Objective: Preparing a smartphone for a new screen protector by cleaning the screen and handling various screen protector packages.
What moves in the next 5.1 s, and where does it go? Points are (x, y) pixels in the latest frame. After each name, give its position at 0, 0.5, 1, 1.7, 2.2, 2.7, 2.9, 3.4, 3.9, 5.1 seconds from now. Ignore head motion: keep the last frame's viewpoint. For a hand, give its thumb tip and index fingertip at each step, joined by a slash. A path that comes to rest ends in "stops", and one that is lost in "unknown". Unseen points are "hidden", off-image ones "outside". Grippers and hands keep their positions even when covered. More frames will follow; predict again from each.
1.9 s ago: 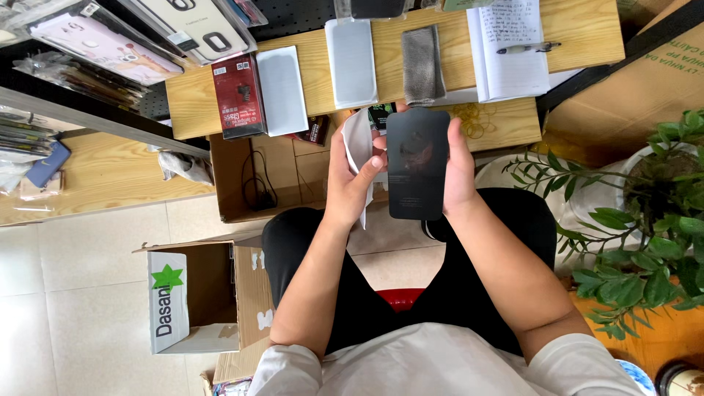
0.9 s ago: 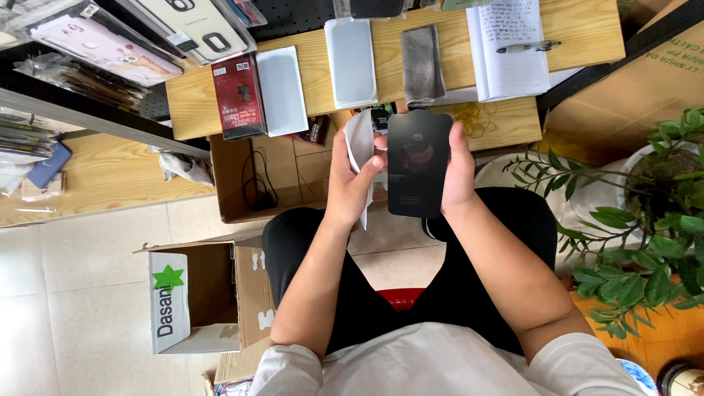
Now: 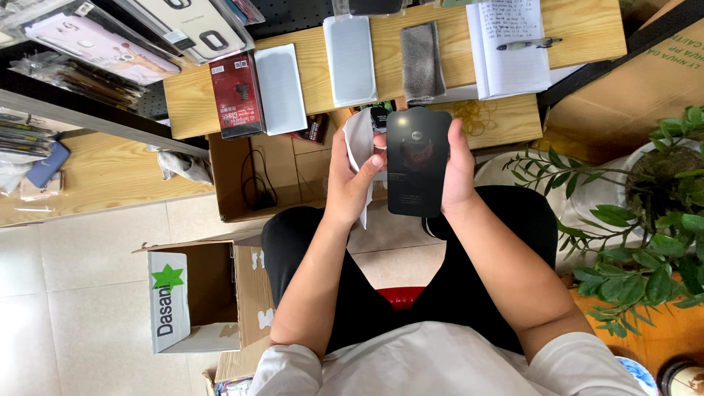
black screen protector with eagle logo: (418, 162) (417, 161) (415, 160) (390, 159) (361, 167) (375, 177) (382, 177) (348, 171) (334, 157) (376, 182)
white paper sleeve: (360, 146) (359, 145) (359, 145) (379, 159) (364, 229) (368, 233) (352, 197) (323, 194) (309, 180) (361, 234)
left hand: (385, 152)/(364, 118) (381, 152)/(362, 118) (379, 149)/(365, 118) (394, 160)/(384, 118) (320, 141)/(384, 135) (345, 148)/(394, 143) (354, 155)/(393, 152) (316, 152)/(364, 142) (295, 136)/(354, 122) (358, 148)/(395, 145)
right hand: (460, 114)/(383, 126) (456, 109)/(389, 124) (452, 107)/(389, 120) (399, 144)/(407, 103) (417, 177)/(395, 121) (404, 179)/(411, 110) (394, 182)/(399, 119) (356, 238)/(330, 199) (343, 262)/(317, 226) (375, 184)/(361, 135)

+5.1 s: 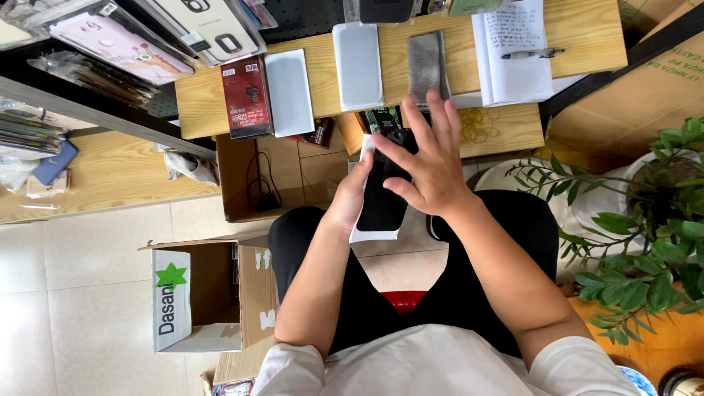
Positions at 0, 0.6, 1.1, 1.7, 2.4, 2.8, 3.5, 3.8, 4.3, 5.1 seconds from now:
black screen protector with eagle logo: (384, 184) (398, 195) (431, 188) (483, 143) (480, 142) (473, 133) (425, 138) (439, 126) (418, 132) hidden
white paper sleeve: (368, 234) (376, 248) (391, 227) (400, 181) (418, 220) (426, 228) (414, 206) (424, 202) (412, 192) (408, 191)
left hand: (368, 149)/(403, 147) (376, 159)/(419, 163) (399, 166)/(421, 178) (398, 167)/(380, 185) (430, 205)/(427, 210) (433, 205)/(434, 210) (414, 176)/(413, 179) (393, 157)/(454, 169) (390, 153)/(444, 166) (391, 156)/(437, 171)
right hand: (383, 185)/(370, 137) (428, 187)/(387, 137) (477, 176)/(402, 133) (531, 116)/(459, 82) (546, 96)/(462, 77) (542, 92)/(468, 68) (463, 114)/(403, 112) (484, 108)/(425, 101) (457, 122)/(423, 116) (437, 136)/(419, 141)

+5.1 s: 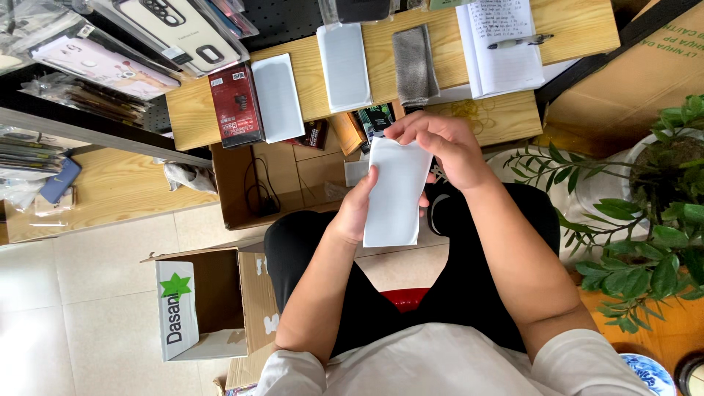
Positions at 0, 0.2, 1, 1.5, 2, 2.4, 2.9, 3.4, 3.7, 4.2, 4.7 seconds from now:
white paper sleeve: (396, 191) (393, 184) (354, 138) (363, 140) (360, 139) (364, 137) (354, 137) (364, 136) (361, 138) (368, 142) (363, 138)
left hand: (375, 158)/(424, 170) (370, 160)/(398, 162) (345, 145)/(317, 132) (363, 147)/(325, 134) (345, 146)/(326, 133) (340, 145)/(326, 129) (314, 146)/(305, 119) (350, 144)/(332, 132) (357, 143)/(326, 139) (369, 148)/(328, 140) (341, 144)/(325, 136)
right hand: (420, 135)/(404, 141) (410, 134)/(397, 122) (391, 130)/(399, 125) (371, 147)/(409, 120) (394, 138)/(402, 122) (396, 135)/(403, 117) (385, 147)/(386, 119) (381, 140)/(411, 98) (379, 143)/(412, 105) (373, 146)/(418, 112) (396, 131)/(407, 119)

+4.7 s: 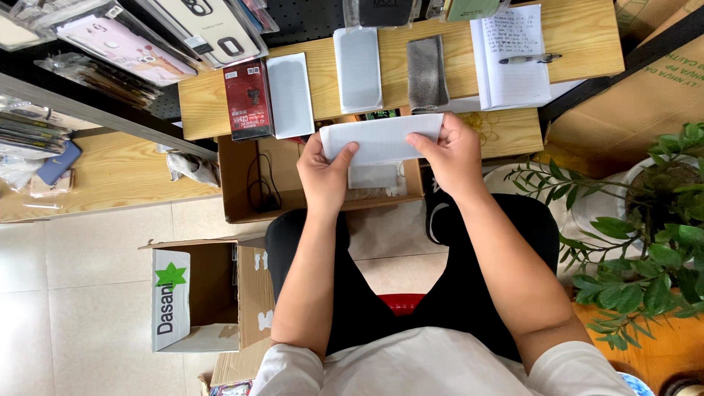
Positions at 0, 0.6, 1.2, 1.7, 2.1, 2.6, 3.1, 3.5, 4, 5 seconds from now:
white paper sleeve: (382, 139) (380, 138) (373, 92) (353, 70) (341, 64) (351, 65) stops
white paper sleeve: (290, 96) (290, 96) (290, 96) (290, 96) (290, 96) (290, 103) (293, 103) (299, 100) (308, 108) (427, 65)
left hand: (354, 145)/(339, 136) (349, 144)/(341, 136) (329, 139)/(318, 126) (306, 367)/(378, 336) (312, 331)/(368, 337) (298, 316)/(361, 330) (291, 302)/(359, 318) (280, 163)/(311, 144) (395, 194)/(392, 190) (345, 125)/(357, 151)
right hand: (409, 136)/(421, 125) (415, 134)/(420, 127) (399, 113)/(391, 107) (358, 109)/(354, 94) (342, 103)/(338, 96) (302, 130)/(315, 138) (306, 128)/(313, 133) (322, 124)/(325, 130) (318, 134)/(323, 131) (428, 119)/(430, 117)

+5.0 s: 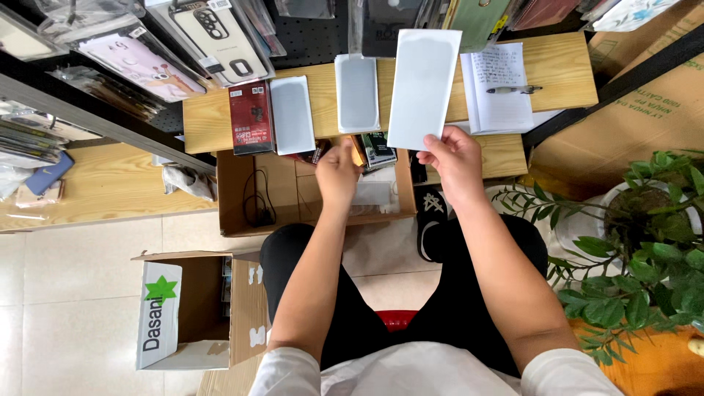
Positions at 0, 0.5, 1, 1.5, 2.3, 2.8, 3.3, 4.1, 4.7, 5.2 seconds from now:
white paper sleeve: (424, 89) (407, 85) (409, 83) (392, 87) (356, 133) (362, 133) (340, 132) (409, 179) (418, 192) (423, 201)
black screen protector with eagle logo: hidden hidden hidden hidden hidden (353, 80) (324, 75) (431, 139) (441, 132) (491, 117)
left hand: (347, 141)/(357, 166) (424, 134)/(418, 129) (417, 127)/(412, 123) (332, 125)/(345, 146) (330, 124)/(380, 114) (335, 130)/(390, 131) (308, 123)/(369, 123) (390, 154)/(420, 172) (410, 167)/(442, 187) (411, 193)/(442, 202)
right hand: (425, 138)/(427, 136) (418, 136)/(419, 136) (421, 134)/(422, 134) (413, 137)/(413, 136) (372, 172)/(374, 183) (374, 168)/(374, 175) (367, 190)/(370, 191) (438, 138)/(436, 141) (471, 114)/(425, 99) (562, 77)/(529, 68)

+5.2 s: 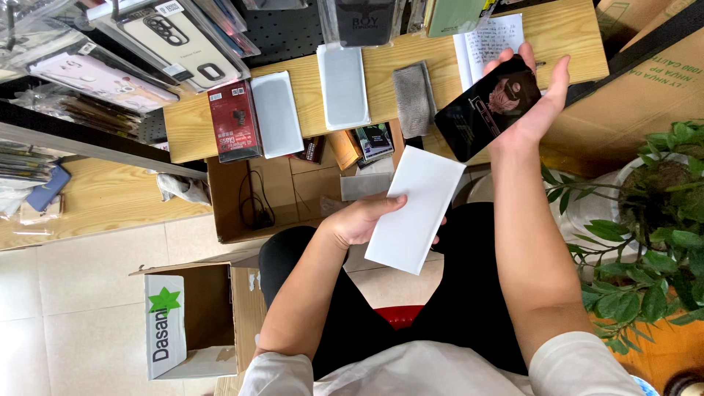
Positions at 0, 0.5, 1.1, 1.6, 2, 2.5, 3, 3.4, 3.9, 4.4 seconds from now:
white paper sleeve: (415, 209) (388, 221) (395, 241) (385, 233) (356, 169) (342, 134) (297, 124) (278, 121) (338, 132) (301, 121)
black screen protector with eagle logo: (487, 108) (423, 160) (407, 181) (395, 173) (386, 171) (375, 171) (335, 155) (320, 151) (368, 171) (339, 155)
left hand: (402, 200)/(438, 204) (374, 153)/(436, 172) (372, 155)/(440, 183) (360, 150)/(427, 168) (347, 145)/(418, 164) (344, 147)/(392, 147) (298, 141)/(357, 135) (281, 138)/(342, 130) (336, 152)/(383, 149) (305, 136)/(360, 131)
right hand: (564, 58)/(526, 50) (465, 81)/(415, 95) (428, 118)/(389, 121) (446, 122)/(399, 110) (423, 141)/(398, 100) (383, 175)/(363, 129) (355, 225)/(331, 189) (348, 248)/(322, 216) (391, 181)/(366, 137) (355, 249)/(324, 213)

